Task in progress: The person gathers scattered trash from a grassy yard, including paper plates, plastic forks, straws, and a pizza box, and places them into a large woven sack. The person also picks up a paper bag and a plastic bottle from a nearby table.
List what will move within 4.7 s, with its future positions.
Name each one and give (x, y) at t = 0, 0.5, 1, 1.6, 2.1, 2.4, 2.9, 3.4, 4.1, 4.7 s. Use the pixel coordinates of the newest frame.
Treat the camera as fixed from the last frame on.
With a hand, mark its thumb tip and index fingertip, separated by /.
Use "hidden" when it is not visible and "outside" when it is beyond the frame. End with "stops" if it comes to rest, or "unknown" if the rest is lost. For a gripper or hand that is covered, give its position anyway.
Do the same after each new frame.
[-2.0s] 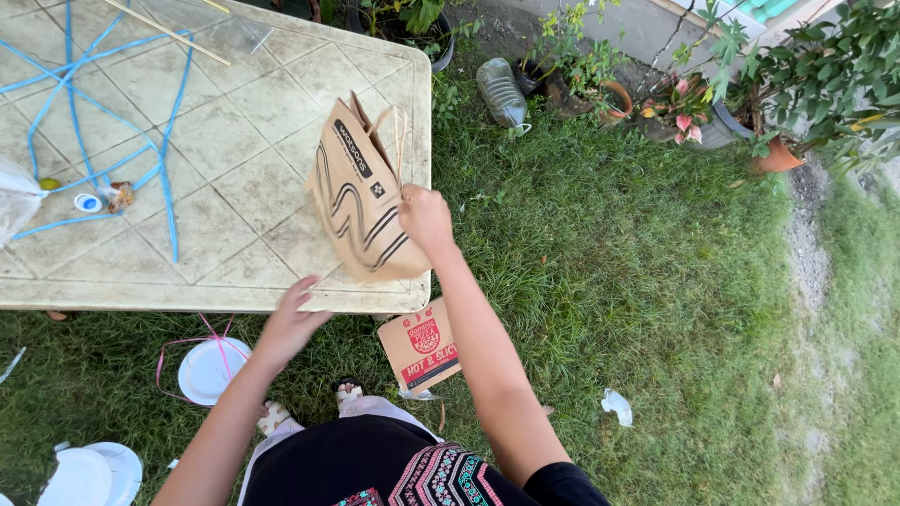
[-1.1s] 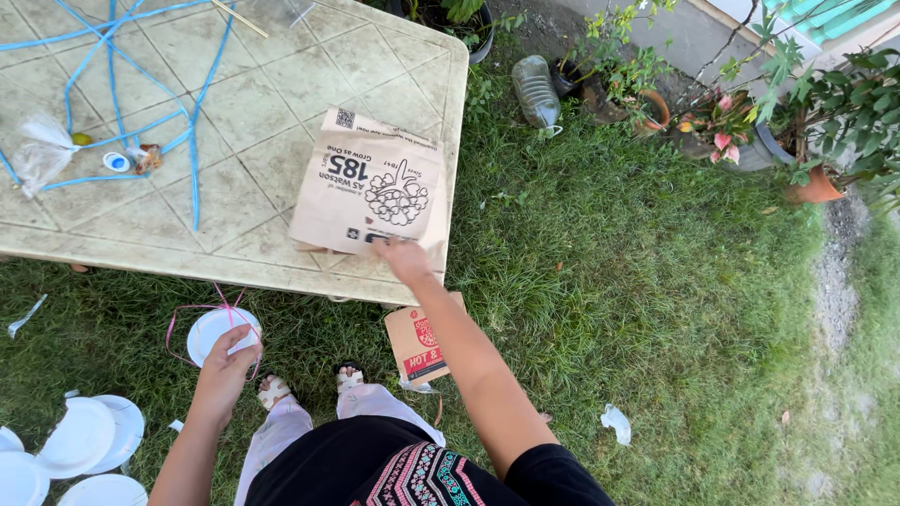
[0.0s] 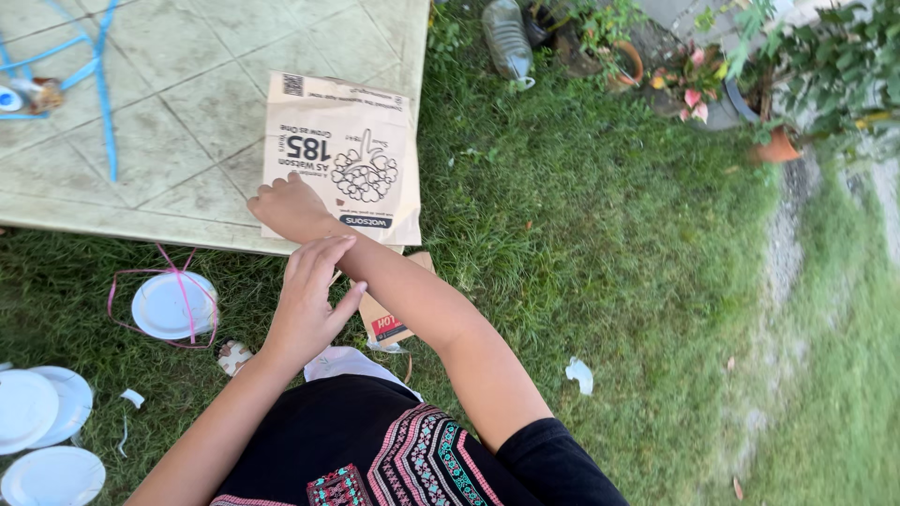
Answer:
left hand: (361, 286)/(349, 239) (366, 301)/(363, 244) outside (102, 353)/(168, 336) outside outside outside outside outside outside
right hand: (275, 215)/(271, 212) (206, 251)/(205, 246) (280, 338)/(276, 333) outside outside outside outside outside outside outside

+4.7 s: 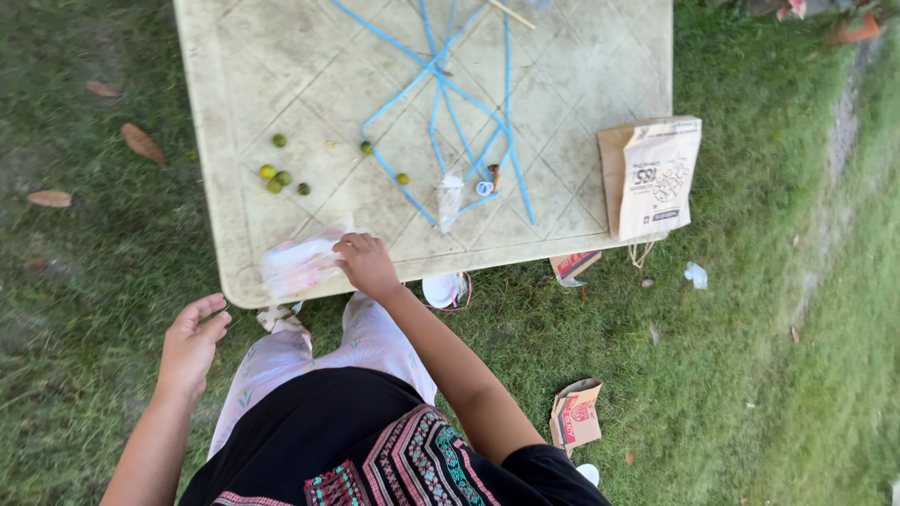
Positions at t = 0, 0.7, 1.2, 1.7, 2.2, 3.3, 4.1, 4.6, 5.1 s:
white plastic wrapper with orange print: (304, 263) (327, 253) (327, 253) (327, 253) (327, 253) (327, 253) (327, 253) (327, 253) hidden
handful of small green limes: (278, 176) (278, 176) (278, 176) (278, 176) (275, 181) (269, 255) (322, 278) (405, 422) outside
left hand: (224, 317)/(220, 299) (305, 252)/(294, 236) (298, 241)/(293, 230) (258, 235)/(263, 232) (243, 272)/(248, 265) (248, 239)/(262, 232) (327, 254)/(345, 257) (427, 420)/(426, 433) outside
right hand: (343, 266)/(340, 255) (392, 178)/(389, 157) (372, 175)/(359, 157) (279, 182)/(271, 137) (286, 191)/(267, 174) (305, 208)/(298, 190) (356, 307)/(366, 290) (421, 496)/(437, 492) outside

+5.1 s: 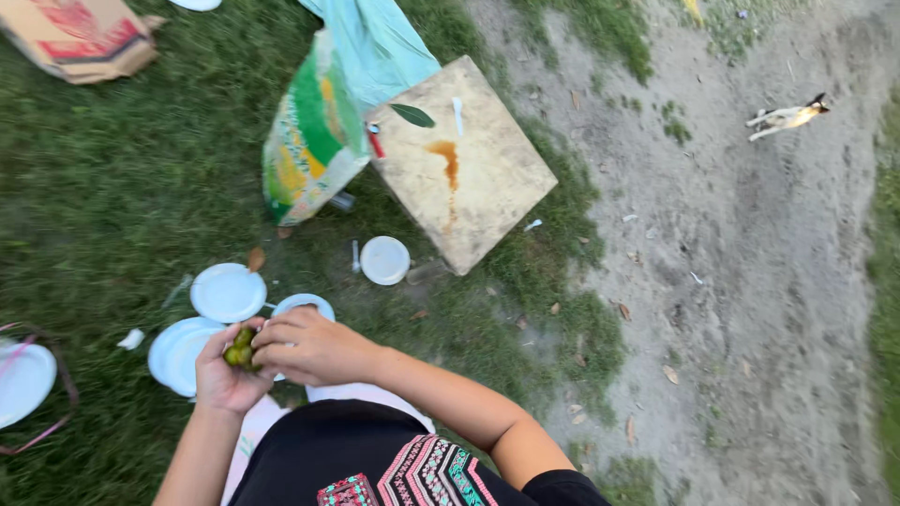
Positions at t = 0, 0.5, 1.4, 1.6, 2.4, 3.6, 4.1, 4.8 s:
handful of small green limes: (242, 350) (332, 211) (335, 123) (344, 121) (344, 121) hidden hidden hidden
red lighter: (375, 143) (375, 143) (375, 143) (375, 143) (371, 158) (310, 165) stops
large green leaf: (412, 115) (412, 115) (412, 115) (412, 115) (412, 115) (412, 115) (403, 114) (451, 118)
left hand: (232, 329)/(256, 324) (324, 187)/(341, 187) (331, 107)/(331, 113) (339, 111)/(334, 115) (307, 85)/(311, 84) (364, 97)/(365, 93) (385, 106)/(387, 104) (382, 97)/(384, 93)
right hand: (279, 375)/(261, 362) (407, 233)/(403, 220) (410, 139)/(409, 136) (399, 156)/(399, 152) (374, 150)/(381, 145) (411, 128)/(418, 120) (415, 126)/(421, 116) (450, 131)/(459, 129)

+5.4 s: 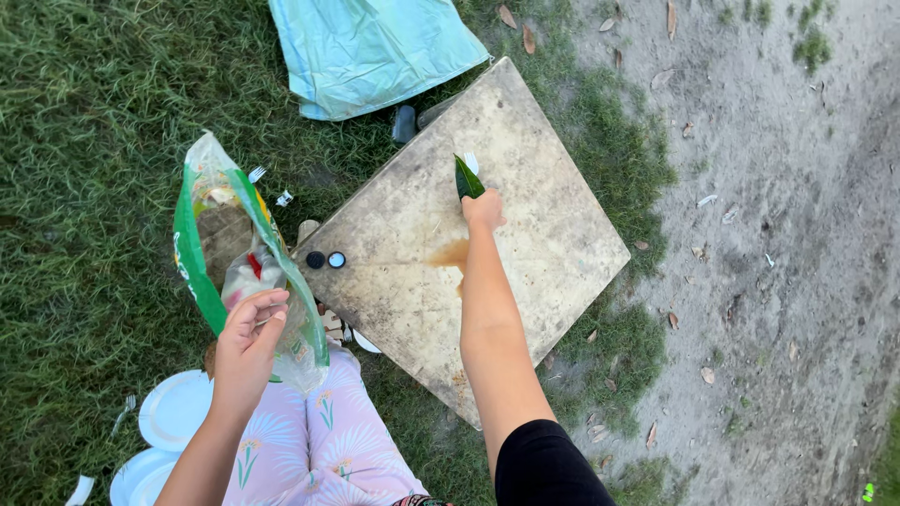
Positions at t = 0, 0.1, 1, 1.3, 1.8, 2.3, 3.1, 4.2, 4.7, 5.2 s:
green woven sack: (242, 260) (242, 260) (242, 260) (234, 257) (224, 293) (237, 246) (237, 246) hidden hidden hidden
large green leaf: (467, 179) (462, 179) (283, 282) hidden hidden hidden hidden hidden hidden hidden
white plastic fork: (471, 164) (465, 164) (280, 244) hidden hidden hidden hidden hidden hidden hidden
left hand: (280, 316)/(283, 297) (275, 317)/(279, 296) (213, 344)/(212, 322) (137, 429)/(132, 403) outside outside outside outside outside outside
right hand: (466, 200)/(483, 195) (463, 200)/(480, 196) (290, 306)/(304, 282) (259, 355)/(274, 312) outside outside outside outside outside outside

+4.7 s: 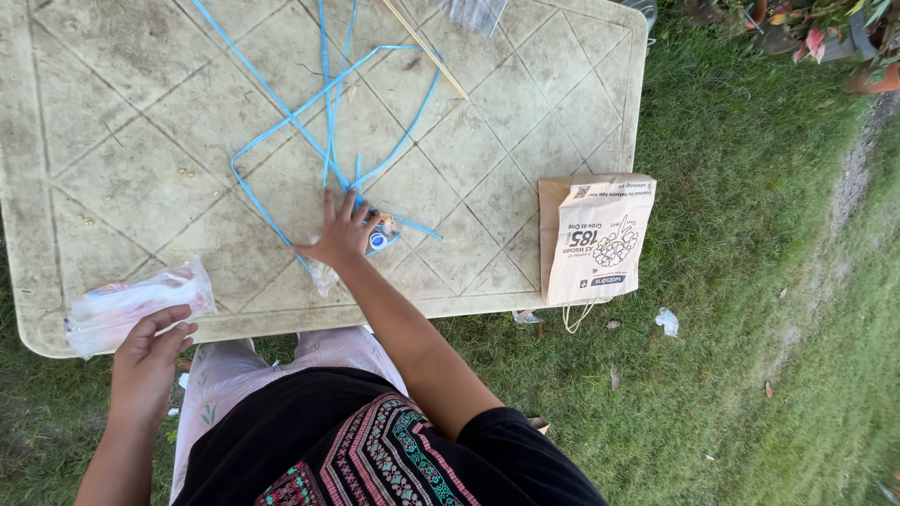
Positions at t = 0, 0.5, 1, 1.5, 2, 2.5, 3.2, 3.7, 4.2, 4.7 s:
bunch of blue plastic straps: (330, 141) (324, 150) (318, 152) (325, 153) (334, 165) (287, 169) (271, 199) (270, 206) (235, 221) (275, 497)
small crumpled clear plastic bag: (322, 275) (337, 283) (352, 291) (366, 298) (348, 256) (327, 206) (306, 234) (310, 254) (227, 316) outside
small green lime: (390, 250) (390, 250) (390, 250) (390, 250) (390, 250) (390, 250) (390, 250) (403, 257) (381, 353) outside
left hand: (183, 327)/(185, 312) (213, 306)/(216, 290) (202, 311)/(205, 296) (226, 299)/(222, 282) (348, 259)/(355, 212) (294, 208)/(295, 190) (274, 235)/(277, 218) (268, 236)/(268, 227) (225, 283)/(224, 276) outside
right hand: (294, 252)/(332, 188) (313, 252)/(335, 204) (320, 248)/(323, 224) (360, 240)/(355, 222) (355, 233)/(353, 214) (403, 240)/(422, 210) (367, 268)/(371, 224) (383, 261)/(377, 242) (384, 277)/(397, 270) outside

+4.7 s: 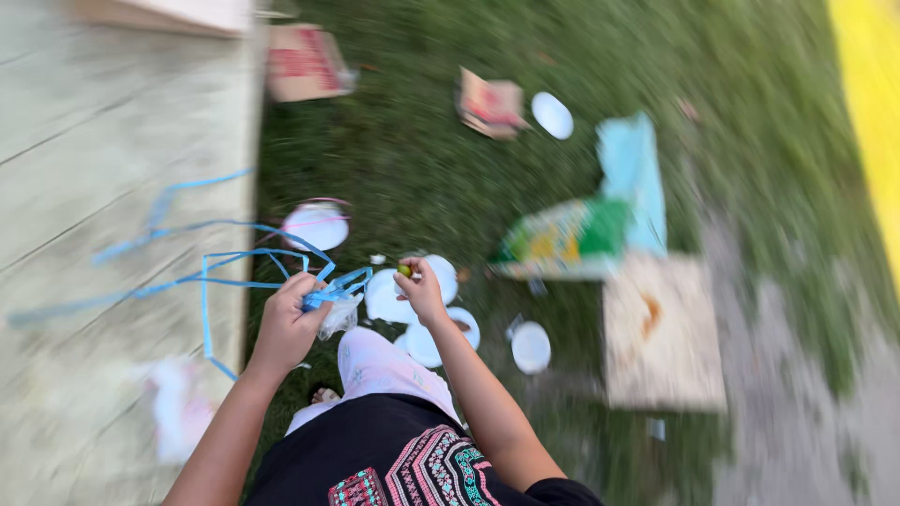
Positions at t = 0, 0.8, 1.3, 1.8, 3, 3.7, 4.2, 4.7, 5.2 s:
bunch of blue plastic straps: (288, 278) (651, 272) (678, 245) (660, 210) (737, 147) (700, 143) (722, 161) (693, 194) (625, 227)
small crumpled clear plastic bag: (339, 313) (659, 297) (688, 263) (668, 229) (746, 169) (729, 143) (763, 158) (703, 199) (625, 230)
small green lime: (405, 270) (659, 396) (683, 363) (649, 259) hidden hidden hidden hidden hidden
blue and white bottle cap: hidden (648, 403) (672, 370) hidden hidden hidden hidden hidden hidden
left hand: (328, 301)/(319, 292) (649, 272)/(652, 267) (677, 239)/(679, 236) (660, 210)/(663, 205) (736, 147)/(742, 141) (718, 130)/(720, 126) (738, 148)/(738, 144) (711, 176)/(713, 172) (645, 218)/(643, 219)
right hand: (396, 274)/(402, 263) (654, 392)/(659, 389) (677, 360)/(679, 357) (644, 255)/(647, 252) (744, 188)/(709, 170) (687, 202)/(667, 184) (743, 198)/(736, 196) (700, 236)/(699, 230) (617, 247)/(613, 242)

